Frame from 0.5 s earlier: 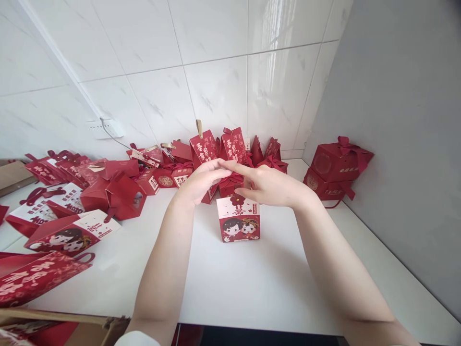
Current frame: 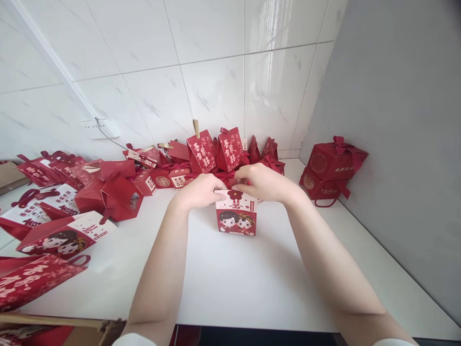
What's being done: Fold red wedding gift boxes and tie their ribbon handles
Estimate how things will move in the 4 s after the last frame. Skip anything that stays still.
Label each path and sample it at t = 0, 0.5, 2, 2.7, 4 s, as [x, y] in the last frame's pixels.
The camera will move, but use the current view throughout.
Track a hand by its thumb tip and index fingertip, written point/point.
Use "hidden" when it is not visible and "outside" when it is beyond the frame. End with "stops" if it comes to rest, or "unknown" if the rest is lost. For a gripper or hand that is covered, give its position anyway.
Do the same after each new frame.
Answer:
red and white gift box with cartoon couple: [236, 212] [237, 212] [242, 202] [244, 186] [236, 181]
left hand: [225, 198]/[221, 203] [226, 201]/[222, 202] [230, 201]/[232, 195] [228, 199]/[229, 200] [217, 199]/[228, 189]
right hand: [238, 187]/[239, 190] [253, 197]/[252, 194] [255, 202]/[250, 194] [260, 200]/[261, 182] [260, 202]/[248, 195]

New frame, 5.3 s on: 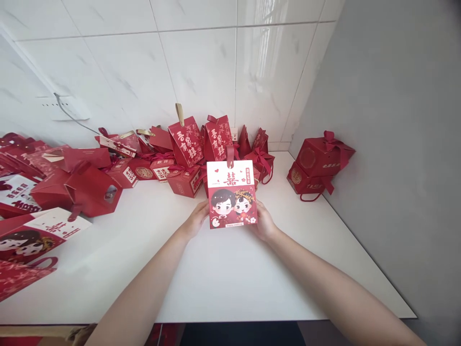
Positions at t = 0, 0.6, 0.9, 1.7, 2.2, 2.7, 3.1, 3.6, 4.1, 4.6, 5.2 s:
red and white gift box with cartoon couple: [231, 194] [237, 190] [215, 210] [226, 223] [226, 224] [226, 224] [229, 226] [229, 227] [230, 227] [236, 227] [232, 223]
left hand: [210, 204]/[223, 198] [214, 205]/[225, 193] [206, 196]/[210, 194] [223, 209]/[224, 212] [224, 210]/[224, 214] [223, 212]/[224, 211] [228, 218]/[229, 214] [226, 215]/[230, 214] [227, 215]/[226, 214] [232, 218]/[229, 214] [228, 212]/[227, 210]
right hand: [246, 199]/[238, 195] [249, 196]/[241, 192] [237, 205]/[229, 207] [240, 217]/[227, 211] [240, 218]/[230, 213] [240, 219]/[236, 209] [234, 220]/[237, 203] [239, 219]/[237, 217] [236, 215]/[239, 206] [247, 218]/[243, 210] [252, 213]/[253, 206]

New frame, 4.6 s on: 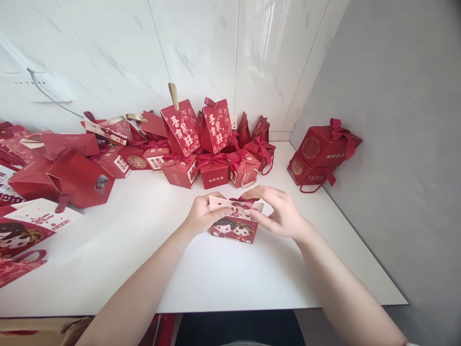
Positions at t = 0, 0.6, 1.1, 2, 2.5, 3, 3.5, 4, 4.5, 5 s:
red and white gift box with cartoon couple: [235, 219] [231, 215] [233, 216] [228, 199] [229, 198] [225, 193] [225, 190] stops
left hand: [231, 210]/[228, 206] [227, 204]/[224, 202] [231, 209]/[228, 204] [219, 218]/[222, 203] [221, 217]/[222, 203] [214, 195]/[218, 194] [210, 191]/[215, 191] [215, 208]/[219, 192] stops
right hand: [247, 211]/[243, 202] [252, 205]/[254, 198] [246, 202]/[239, 198] [242, 197]/[235, 191] [242, 196]/[235, 191] [234, 210]/[232, 189] [236, 203]/[231, 187] [241, 195]/[234, 183] stops

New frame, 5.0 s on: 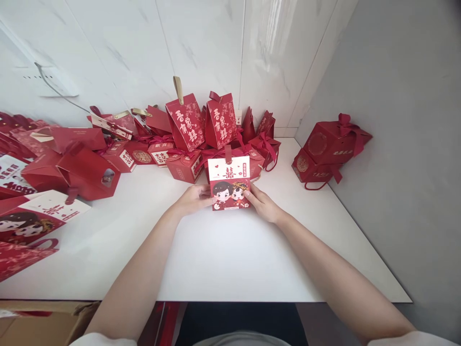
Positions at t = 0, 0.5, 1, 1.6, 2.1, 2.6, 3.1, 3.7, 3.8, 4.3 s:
left hand: [220, 200]/[222, 189] [219, 199]/[221, 190] [217, 195]/[220, 188] [217, 193]/[219, 187] [226, 198]/[215, 169] [227, 200]/[226, 174] [225, 198]/[232, 179] [202, 182]/[217, 174] [204, 182]/[219, 177] [204, 178]/[217, 175]
right hand: [245, 190]/[238, 180] [245, 194]/[238, 180] [245, 196]/[239, 183] [243, 197]/[240, 185] [246, 195]/[241, 193] [243, 198]/[236, 180] [242, 200]/[237, 179] [240, 196]/[243, 200] [241, 195]/[242, 202] [238, 197]/[239, 194]

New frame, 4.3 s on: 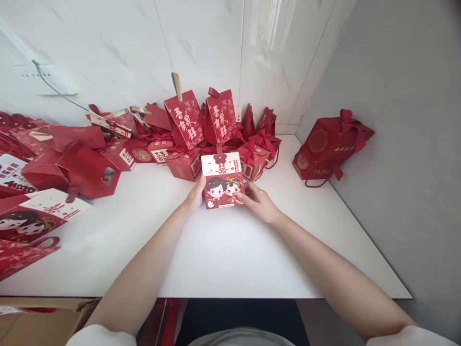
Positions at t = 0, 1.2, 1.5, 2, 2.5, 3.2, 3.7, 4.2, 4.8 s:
red and white gift box with cartoon couple: [223, 181] [224, 181] [227, 181] [233, 186] [220, 190] [230, 184] [230, 186] [238, 168] [229, 182]
left hand: [203, 175]/[216, 173] [207, 177]/[212, 173] [214, 181]/[213, 171] [219, 185]/[218, 170] [180, 183]/[206, 167] [208, 200]/[206, 167] [224, 214]/[207, 170] [224, 200]/[216, 174] [224, 192]/[220, 173]
right hand: [237, 194]/[239, 192] [238, 198]/[235, 198] [240, 200]/[237, 181] [255, 197]/[247, 174] [248, 195]/[243, 187] [249, 194]/[250, 204] [251, 196]/[250, 205] [253, 193]/[253, 174] [237, 207]/[228, 206]

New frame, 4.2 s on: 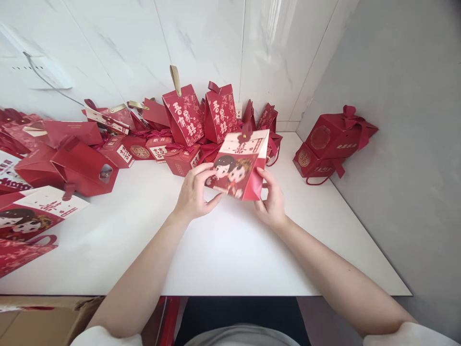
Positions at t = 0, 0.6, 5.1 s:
red and white gift box with cartoon couple: [239, 165] [229, 180] hidden
left hand: [224, 198]/[216, 171] [225, 190]/[220, 170] [147, 208]/[146, 206]
right hand: [253, 191]/[254, 172] [238, 204]/[229, 203] [233, 203]/[231, 208]

